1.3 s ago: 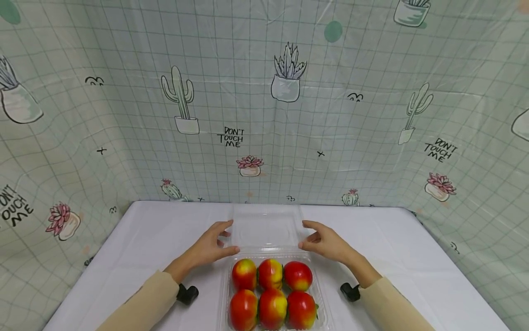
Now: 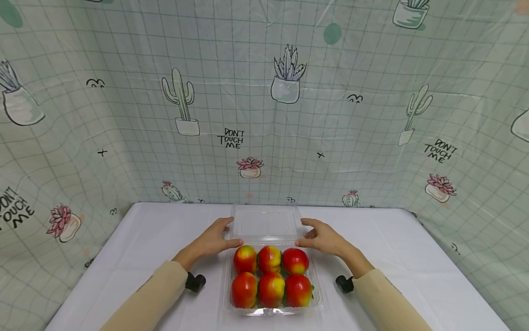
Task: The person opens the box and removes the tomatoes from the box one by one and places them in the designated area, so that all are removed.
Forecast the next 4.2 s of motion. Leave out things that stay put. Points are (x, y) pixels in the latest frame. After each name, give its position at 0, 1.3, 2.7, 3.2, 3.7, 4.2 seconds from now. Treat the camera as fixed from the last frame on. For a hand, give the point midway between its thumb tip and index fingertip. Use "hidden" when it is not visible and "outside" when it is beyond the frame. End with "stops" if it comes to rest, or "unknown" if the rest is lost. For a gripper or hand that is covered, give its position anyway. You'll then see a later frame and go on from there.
left hand: (241, 228) (236, 246) (239, 273) stops
right hand: (299, 230) (302, 241) (297, 253) (296, 254) (294, 258) (293, 258)

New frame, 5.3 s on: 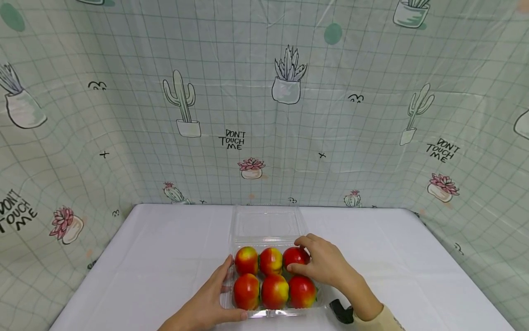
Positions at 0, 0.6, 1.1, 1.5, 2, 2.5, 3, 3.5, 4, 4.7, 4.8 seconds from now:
red and yellow tomato: (296, 260) (296, 259) (296, 260) (297, 259) (295, 259) (295, 260) (297, 256) (299, 250) (305, 243) (310, 241) (310, 241)
right hand: (293, 255) (293, 251) (292, 256) (293, 255) (292, 255) (291, 255) (295, 252) (295, 246) (302, 238) stops

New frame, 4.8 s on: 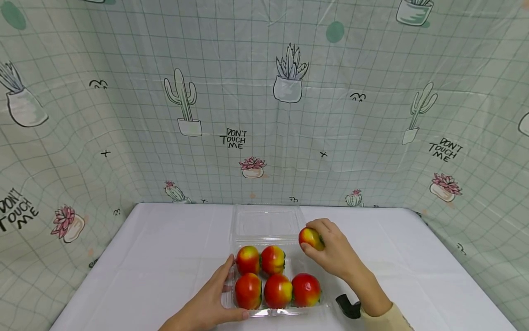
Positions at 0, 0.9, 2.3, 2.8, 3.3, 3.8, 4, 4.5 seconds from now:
red and yellow tomato: (312, 241) (317, 234) (331, 242) (332, 246) stops
right hand: (305, 236) (312, 232) (325, 238) (324, 242) (324, 241) (323, 241) (323, 241) (320, 236)

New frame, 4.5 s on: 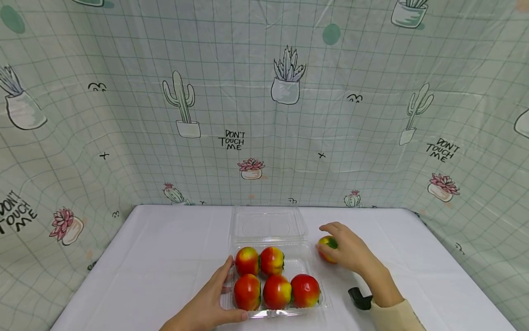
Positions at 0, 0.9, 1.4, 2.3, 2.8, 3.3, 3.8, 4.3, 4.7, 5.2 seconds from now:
right hand: (319, 237) (310, 241) (302, 248) (293, 264) (299, 278) (303, 287) (302, 286) stops

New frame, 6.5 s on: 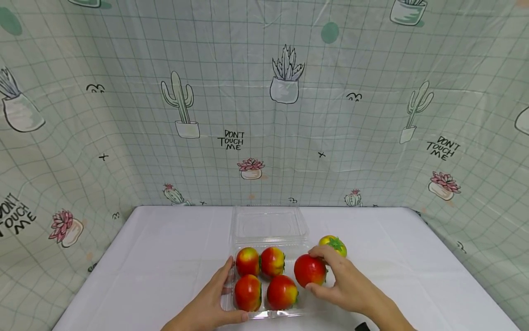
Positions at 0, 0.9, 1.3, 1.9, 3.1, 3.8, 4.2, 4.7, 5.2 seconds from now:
red and yellow tomato: (310, 271) (321, 257) (328, 252) (335, 248) (358, 238) (364, 243) (362, 247) (360, 250) (359, 251)
right hand: (309, 270) (316, 256) (322, 251) (330, 245) (351, 237) (356, 240) (355, 243) (353, 246) (351, 246)

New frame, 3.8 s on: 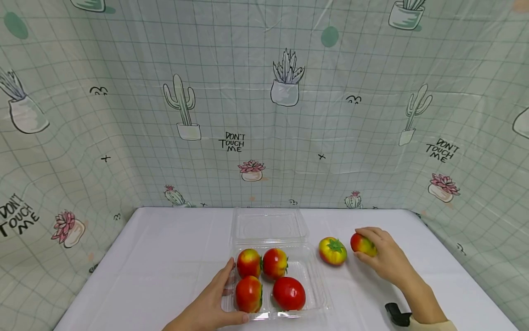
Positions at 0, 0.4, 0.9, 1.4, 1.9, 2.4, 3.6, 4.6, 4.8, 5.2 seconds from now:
right hand: (356, 241) (355, 244) (353, 248) (351, 248) (351, 248) (350, 247) (325, 252) (307, 266) (302, 269) (292, 274)

